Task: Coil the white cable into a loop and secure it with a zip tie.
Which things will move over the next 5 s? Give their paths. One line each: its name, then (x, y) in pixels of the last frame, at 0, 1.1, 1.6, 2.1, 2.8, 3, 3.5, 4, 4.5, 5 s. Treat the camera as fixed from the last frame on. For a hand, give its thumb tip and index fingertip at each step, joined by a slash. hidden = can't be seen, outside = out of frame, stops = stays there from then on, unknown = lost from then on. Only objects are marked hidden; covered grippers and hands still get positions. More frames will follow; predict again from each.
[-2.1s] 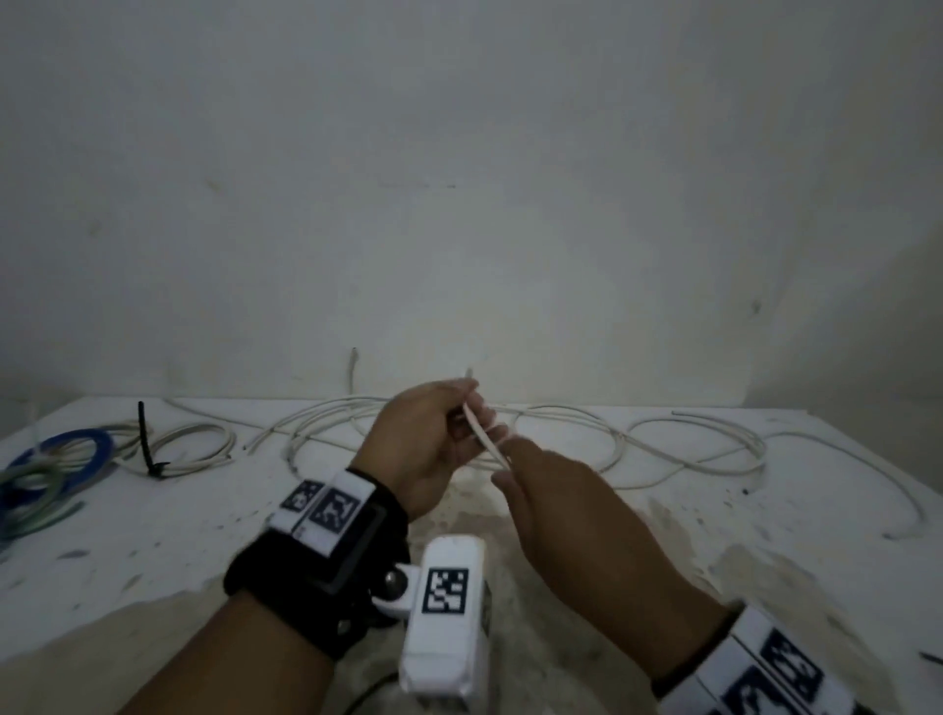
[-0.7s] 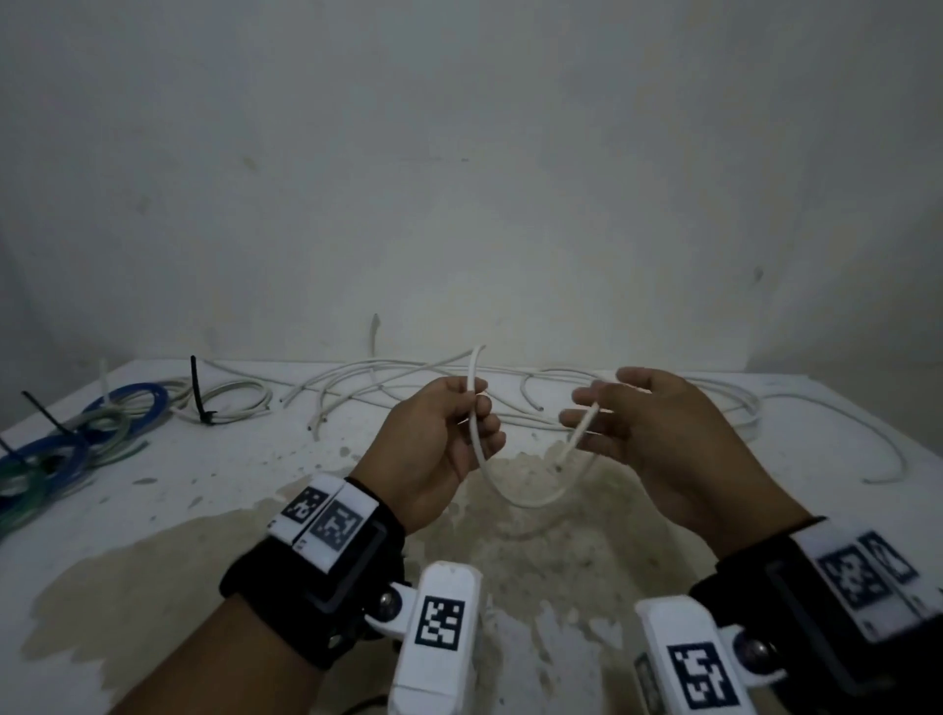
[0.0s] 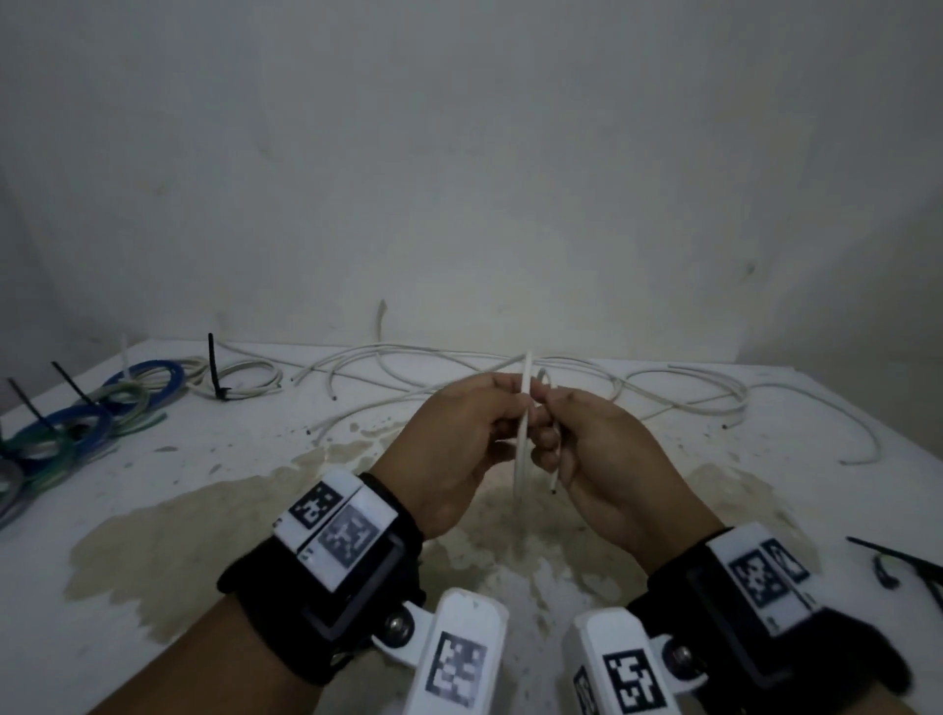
white cable: (523, 439) (514, 383) (516, 380) (585, 371) (659, 382) (619, 398) (564, 398) (523, 434) (531, 448) (545, 448)
left hand: (525, 404)/(552, 395) (505, 341)/(504, 345) (500, 334)/(489, 338) (529, 324)/(532, 345) (540, 436)/(524, 458) (577, 437)/(556, 437) (569, 387)/(541, 360) (563, 387)/(529, 360) (544, 334)/(544, 367) (528, 314)/(530, 389)
right hand: (545, 396)/(521, 395) (534, 414)/(496, 429) (541, 409)/(506, 431) (629, 297)/(603, 321) (720, 276)/(702, 283) (641, 316)/(626, 332) (567, 327)/(545, 359) (543, 350)/(554, 401) (534, 334)/(530, 382) (548, 319)/(578, 381)

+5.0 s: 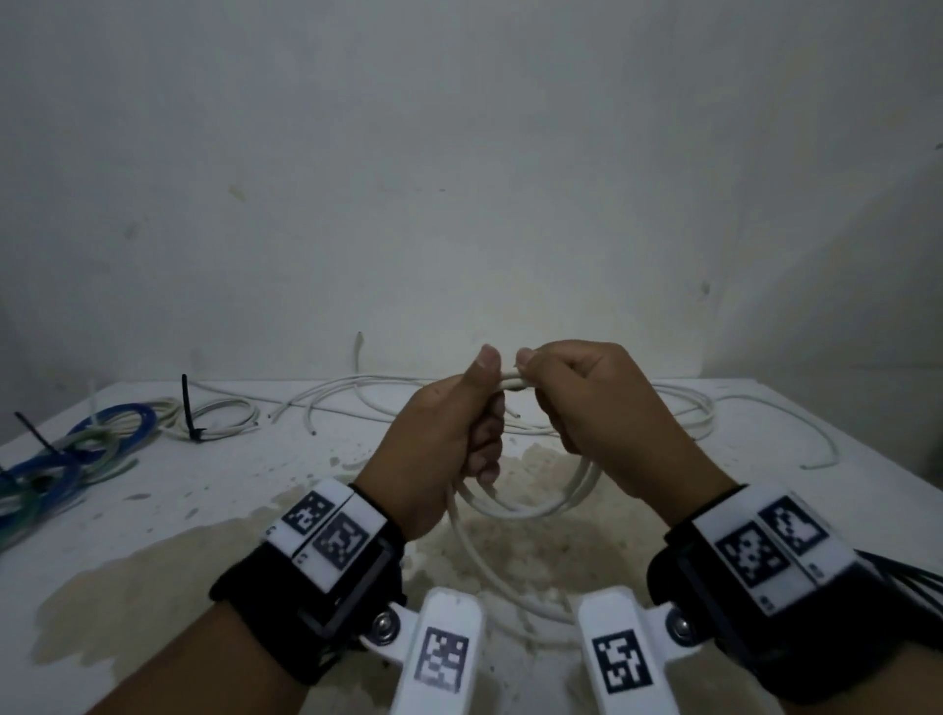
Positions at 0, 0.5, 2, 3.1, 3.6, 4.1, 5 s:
white cable: (522, 472) (431, 423) (485, 508) (640, 541) (612, 533) (574, 495) (483, 509)
black zip tie: hidden hidden hidden (866, 562) (835, 545) (744, 392) (455, 450)
left hand: (498, 346)/(504, 416) (360, 361)/(379, 406) (463, 385)/(486, 429) (602, 464)/(605, 497) (567, 467)/(591, 492) (527, 444)/(544, 451) (446, 438)/(431, 428)
right hand: (518, 349)/(549, 405) (503, 435)/(545, 493) (511, 449)/(486, 437) (824, 520)/(862, 550) (852, 548)/(877, 564) (751, 431)/(731, 435) (489, 454)/(477, 449)

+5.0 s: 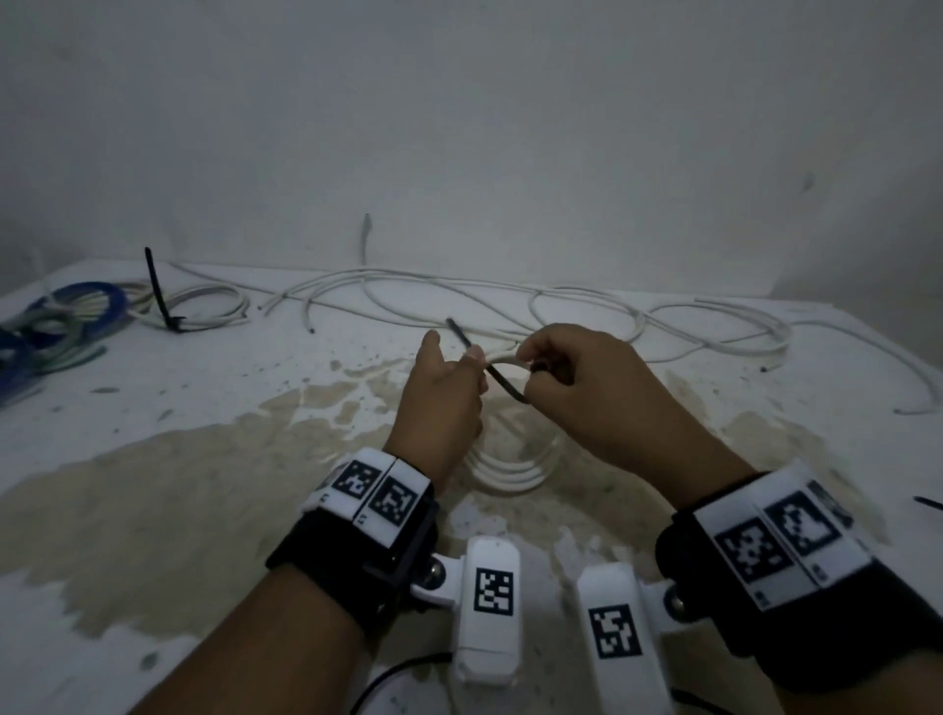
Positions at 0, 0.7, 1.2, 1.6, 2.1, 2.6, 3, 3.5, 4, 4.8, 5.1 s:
white cable: (511, 435) (513, 442) (514, 439) (514, 436) (514, 433) (519, 439) (517, 448) (526, 467) (527, 467) (538, 477) (539, 477)
black zip tie: (486, 364) (495, 348) (492, 351) (494, 360) (484, 363) (486, 354) (495, 367) (535, 369) (536, 366) (547, 373) (547, 373)
left hand: (472, 347)/(452, 335) (489, 362)/(518, 354) (503, 354)/(503, 307) (496, 352)/(511, 338) (470, 323)/(507, 349) (489, 348)/(509, 363) (488, 343)/(508, 362) (514, 358)/(527, 376) (519, 364)/(535, 361) (524, 374)/(544, 405) (530, 373)/(541, 411)
right hand: (529, 372)/(515, 365) (516, 395)/(519, 367) (522, 372)/(519, 340) (536, 368)/(531, 342) (539, 366)/(521, 349) (536, 370)/(525, 344) (523, 368)/(517, 347) (557, 349)/(547, 328) (556, 349)/(547, 331) (537, 366)/(535, 374) (546, 362)/(542, 367)

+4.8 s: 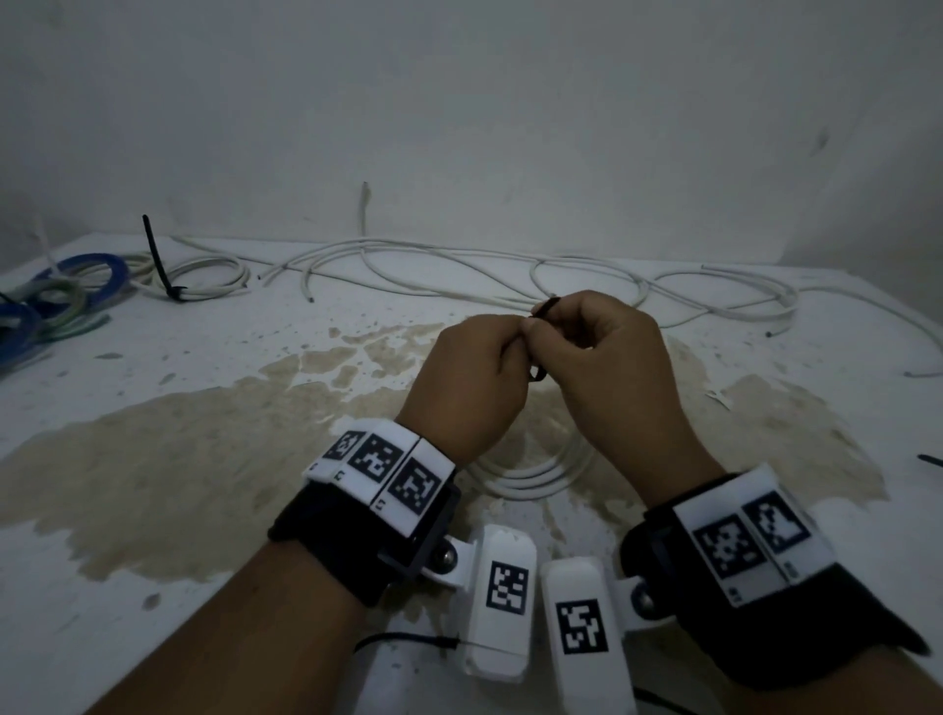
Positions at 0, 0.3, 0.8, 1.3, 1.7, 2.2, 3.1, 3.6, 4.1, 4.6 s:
white cable: (530, 433) (531, 432) (524, 427) (533, 428) (537, 419) (533, 424) (524, 378) (488, 354) (488, 299) (207, 210)
black zip tie: (539, 327) (538, 327) (535, 331) (543, 331) (555, 303) (545, 316) (466, 299) (381, 281) (391, 247) (116, 240)
left hand: (517, 331)/(537, 362) (523, 330)/(534, 368) (513, 316)/(528, 343) (546, 315)/(559, 317) (543, 324)/(547, 333) (519, 326)/(530, 337) (465, 309)/(487, 305) (415, 299)/(427, 319) (390, 281)/(429, 275) (162, 249)/(176, 250)
right hand: (528, 321)/(526, 329) (538, 316)/(533, 321) (548, 311)/(535, 320) (554, 308)/(534, 313) (578, 274)/(560, 276) (558, 295)/(541, 306) (566, 326)/(565, 336) (534, 352)/(514, 369) (543, 273)/(528, 315) (375, 222)/(356, 263)

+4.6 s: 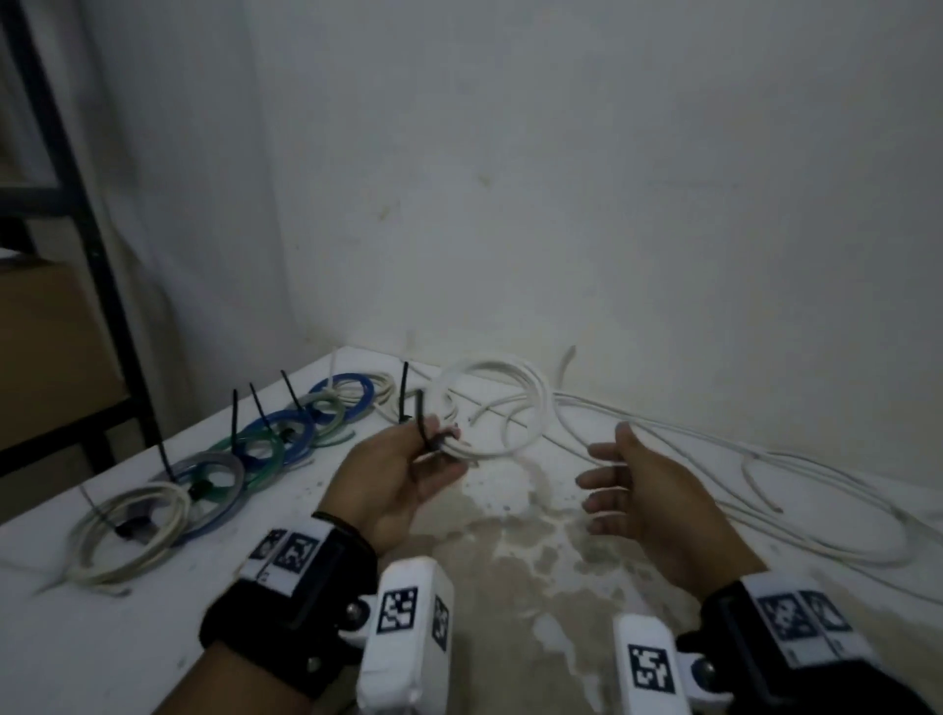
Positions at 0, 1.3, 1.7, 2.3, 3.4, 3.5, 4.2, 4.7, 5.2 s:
white cable: (489, 407) (401, 418) (404, 415) (417, 420) stops
black zip tie: (424, 427) (363, 410) stops
long white cable: (737, 509) (737, 509) (737, 509) (753, 518) (721, 467) (732, 460) (857, 352) (671, 404) (647, 255)
left hand: (436, 420)/(448, 425) (376, 432)/(369, 446) (391, 433)/(368, 435) (639, 497)/(651, 502) (635, 380)/(669, 387) (646, 347)/(666, 343) (598, 241)/(602, 229) (652, 270)/(671, 278) (566, 317)/(493, 281)
right hand: (615, 423)/(584, 453) (585, 469)/(557, 495) (585, 470)/(559, 495) (767, 515)/(777, 548) (816, 531)/(809, 537) (865, 568)/(894, 602) outside (807, 545)/(813, 438) (787, 287)/(749, 338)

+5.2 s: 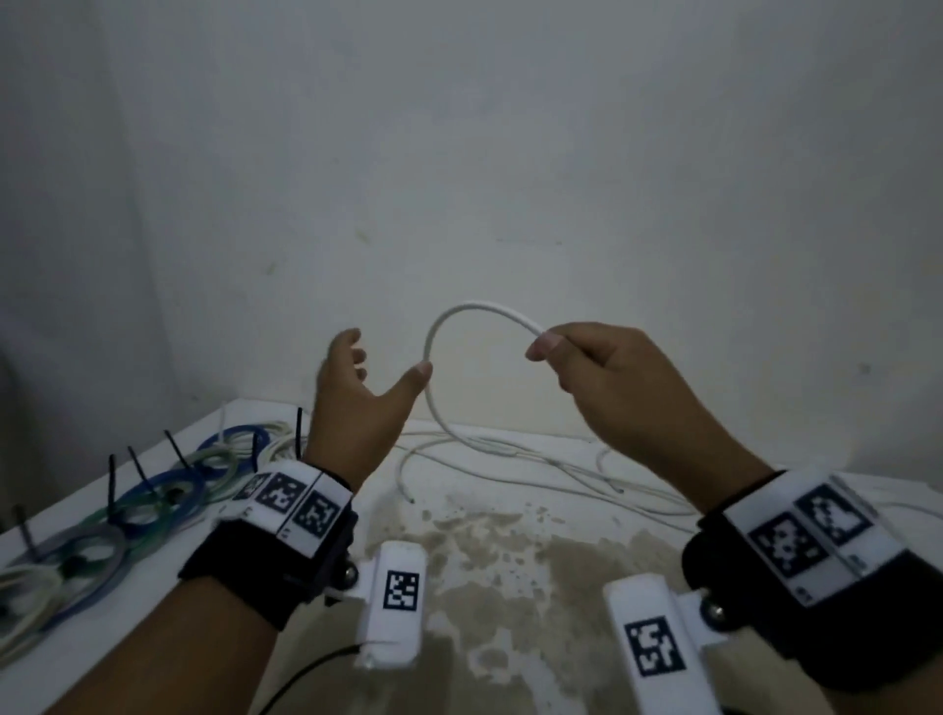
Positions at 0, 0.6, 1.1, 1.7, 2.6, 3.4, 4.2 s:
long white cable: (479, 305) (469, 280) (425, 439) (457, 427) (449, 347) (377, 419) (477, 479)
left hand: (421, 357)/(364, 331) (339, 310)/(373, 312) (315, 306)/(322, 320) (438, 405)/(461, 417) (368, 303)/(393, 333) (331, 287)/(355, 315) (483, 417)/(503, 466)
right hand: (545, 329)/(529, 363) (597, 304)/(612, 317) (489, 458)/(500, 470) (494, 411)/(497, 418) (543, 439)/(540, 427) (528, 501)/(512, 497) (520, 399)/(516, 413)

